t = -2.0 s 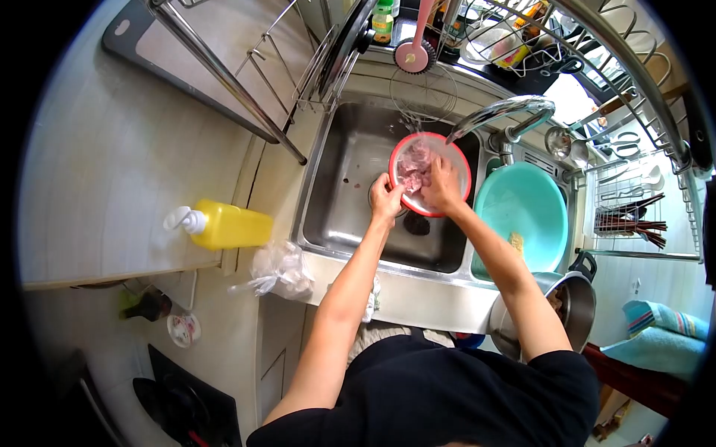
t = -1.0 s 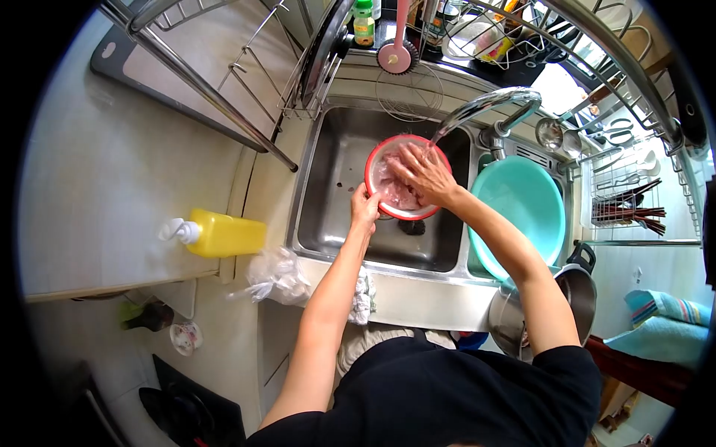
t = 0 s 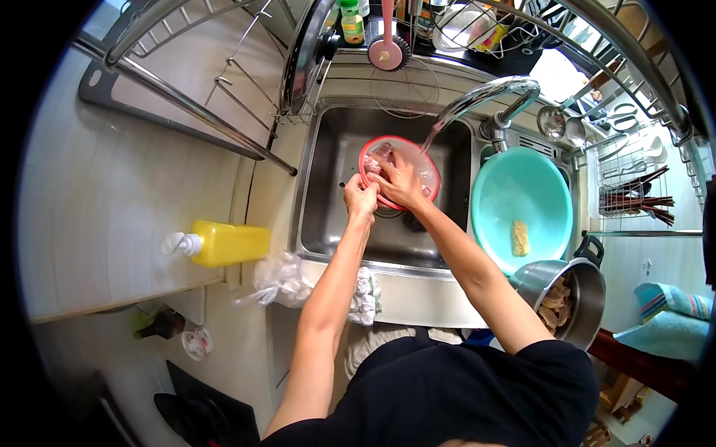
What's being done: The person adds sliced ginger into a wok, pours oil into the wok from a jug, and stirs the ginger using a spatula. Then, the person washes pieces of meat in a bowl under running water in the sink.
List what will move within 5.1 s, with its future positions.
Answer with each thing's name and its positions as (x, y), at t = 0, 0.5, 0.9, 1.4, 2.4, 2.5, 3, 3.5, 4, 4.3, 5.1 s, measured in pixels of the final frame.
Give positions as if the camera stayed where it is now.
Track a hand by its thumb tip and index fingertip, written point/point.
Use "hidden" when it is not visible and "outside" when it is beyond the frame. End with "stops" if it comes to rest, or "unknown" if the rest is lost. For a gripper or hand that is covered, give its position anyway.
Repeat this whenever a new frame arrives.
white bowl with red rim: (399, 172) (391, 174) (386, 173) (385, 146) (425, 168) (424, 169) (422, 170) (419, 169) (410, 175) (407, 178) (404, 177)
raw meat pieces: (383, 165) (379, 179) (370, 167) (385, 170) (416, 179) (412, 176) (423, 178) (416, 172) (410, 173) (409, 177) (398, 179)
left hand: (376, 185)/(372, 187) (365, 191)/(360, 190) (364, 180)/(360, 181) (395, 162)/(391, 157) (391, 179)/(388, 177) (394, 180)/(390, 178) (391, 179)/(387, 177) (390, 185)/(387, 183) (380, 186)/(378, 180) (378, 188)/(376, 182) (375, 189)/(375, 182)
right hand: (370, 180)/(373, 155) (373, 174)/(381, 147) (365, 168)/(365, 158) (387, 150)/(372, 151) (410, 167)/(413, 156) (403, 180)/(409, 163) (420, 166)/(422, 159) (437, 166)/(440, 167) (479, 171)/(483, 175) (477, 157)/(479, 161) (403, 166)/(409, 156)

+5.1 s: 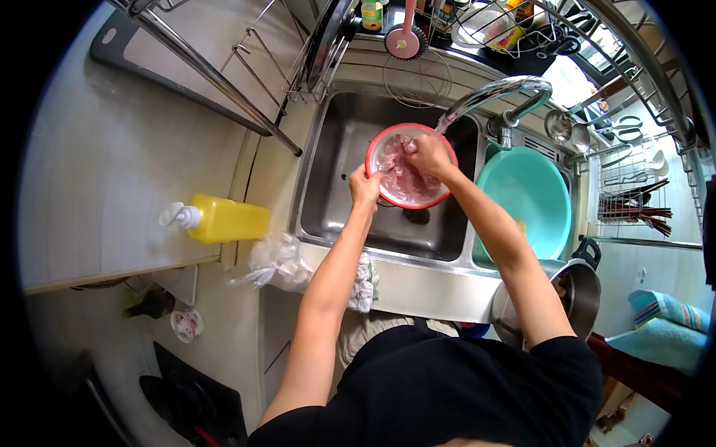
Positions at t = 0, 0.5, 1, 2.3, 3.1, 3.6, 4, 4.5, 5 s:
white bowl with red rim: (411, 165) (406, 165) (407, 167) (400, 169) (397, 171) stops
left hand: (380, 175)/(380, 168) (375, 172)/(376, 166) (374, 172)/(375, 165) (369, 177)/(370, 171) (364, 179)/(366, 173) (365, 180)/(365, 174) (367, 178)/(368, 171) (366, 179)/(367, 174) (365, 188)/(367, 182)
right hand: (409, 155)/(416, 145) (410, 183)/(399, 175) (405, 158)/(403, 158) (395, 185)/(390, 179) (402, 143)/(395, 145) (404, 139)/(396, 141) (414, 156)/(409, 157) (423, 159)/(414, 155) (412, 152)/(407, 147)

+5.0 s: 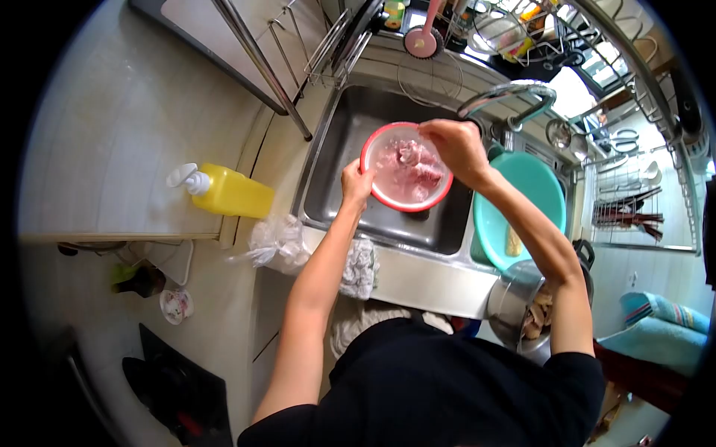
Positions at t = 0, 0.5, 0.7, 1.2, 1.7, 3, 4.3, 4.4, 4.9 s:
white bowl with red rim: (406, 167) (402, 170) (403, 170) (386, 172) (388, 169) (371, 178) (358, 154) (387, 166) (408, 169)
raw meat pieces: (413, 167) (409, 168) (410, 170) (392, 169) (385, 171) (358, 184) hidden hidden (409, 173)
left hand: (373, 177)/(374, 171) (369, 174)/(371, 168) (370, 174)/(372, 167) (352, 179)/(353, 175) (356, 177)/(357, 171) (339, 171)/(339, 175) (394, 136)/(390, 132) (388, 134)/(384, 126) (378, 160)/(372, 157)
right hand: (426, 140)/(422, 135) (446, 175)/(448, 176) (418, 153)/(416, 159) (450, 143)/(449, 140) (381, 180)/(369, 159) (355, 204)/(344, 173) (371, 152)/(368, 145) (376, 147)/(380, 137) (438, 131)/(431, 133)

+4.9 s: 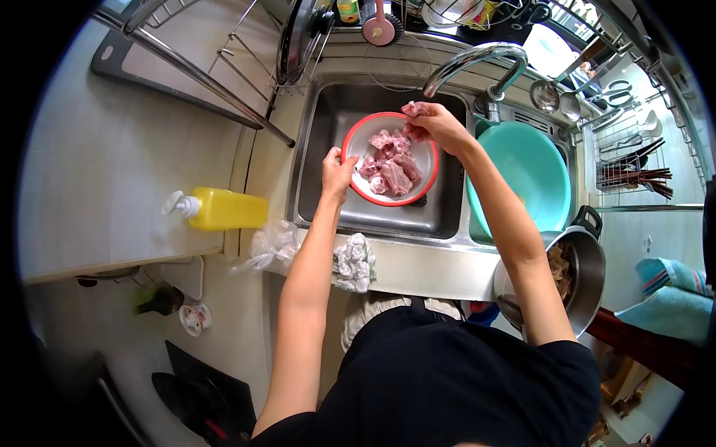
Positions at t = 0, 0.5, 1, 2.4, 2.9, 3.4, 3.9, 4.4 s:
white bowl with red rim: (389, 159) (398, 146) (403, 137) (396, 133) (398, 140) (411, 143) (418, 147) (404, 142)
raw meat pieces: (390, 162) (399, 153) (406, 142) (382, 134) (396, 140) (403, 142) (411, 148) (403, 145)
left hand: (358, 155)/(351, 153) (367, 147)/(361, 148) (372, 144)/(369, 144) (366, 144)/(365, 141) (367, 151)/(365, 146) (379, 151)/(378, 147) (386, 154)/(385, 149) (375, 156)/(374, 148)
right hand: (406, 116)/(401, 119) (398, 122)/(420, 132) (458, 106)/(465, 110) (394, 152)/(382, 137) (392, 133)/(394, 128) (409, 139)/(417, 131) (414, 143)/(417, 132) (447, 123)/(455, 127)

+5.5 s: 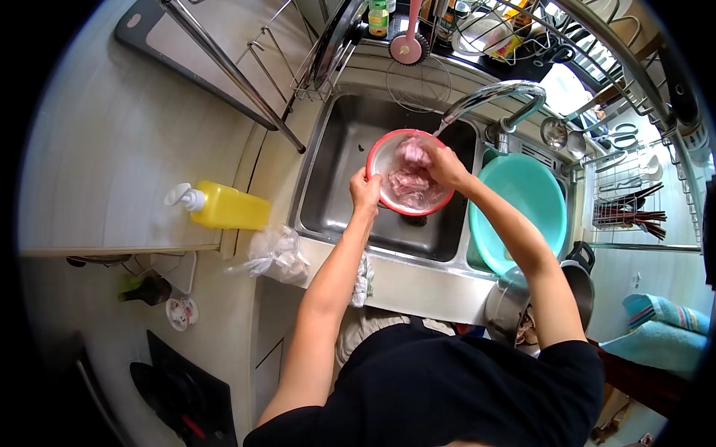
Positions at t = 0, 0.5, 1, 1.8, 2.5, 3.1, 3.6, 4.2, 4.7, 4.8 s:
white bowl with red rim: (411, 172) (407, 170) (397, 165) (399, 174) (401, 178) (393, 172) (366, 172) (386, 151) (373, 161) (372, 163)
raw meat pieces: (412, 171) (399, 170) (396, 166) (400, 175) (397, 181) (382, 184) (347, 173) hidden hidden hidden
left hand: (379, 177)/(380, 171) (375, 176)/(377, 169) (369, 172)/(370, 165) (369, 178)/(370, 174) (371, 180)/(373, 177) (359, 168)/(362, 170) (335, 156)/(328, 162) (375, 134)/(370, 135) (387, 143)/(388, 140) (389, 143)/(388, 141)
right hand: (416, 168)/(419, 148) (393, 178)/(406, 152) (417, 173)/(413, 150) (420, 156)/(412, 154) (409, 180)/(413, 171) (367, 181)/(371, 159) (335, 175)/(341, 149) (364, 139)/(359, 133) (377, 140)/(368, 136) (380, 140)/(371, 135)

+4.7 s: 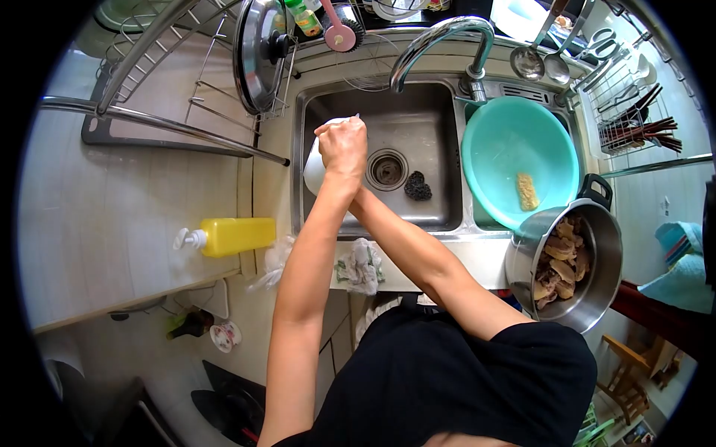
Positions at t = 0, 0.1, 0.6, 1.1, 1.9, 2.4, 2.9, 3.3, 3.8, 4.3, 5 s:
white bowl with red rim: (321, 160) (322, 162) (319, 171) (317, 176) (357, 188) (361, 190) (371, 185) (366, 174) stops
raw meat pieces: hidden hidden hidden hidden (393, 161) (411, 169) (420, 165) (427, 164) (432, 167) (428, 168) (432, 161)
wire mesh skimmer: (367, 64) (367, 64) (367, 64) (367, 64) (367, 64) (367, 64) (367, 64) (370, 63) (369, 88) (360, 100) (396, 175)
left hand: (346, 134)/(346, 131) (348, 134)/(347, 132) (356, 135)/(350, 135) (361, 142)/(354, 137) (333, 178)/(330, 181) (343, 198)/(343, 185) (351, 197)/(351, 189) (350, 14)/(348, 12) (372, 20)/(368, 33) (347, 12)/(333, 40) (343, 146)/(360, 153)
right hand: (337, 135)/(331, 133) (339, 133)/(332, 131) (341, 147)/(333, 147) (348, 144)/(338, 145) (410, 130)/(380, 135) (439, 149)/(409, 143) (446, 145)/(418, 139) (451, 145)/(424, 137) (456, 144)/(429, 139) (447, 144)/(426, 142) (445, 134)/(424, 134)

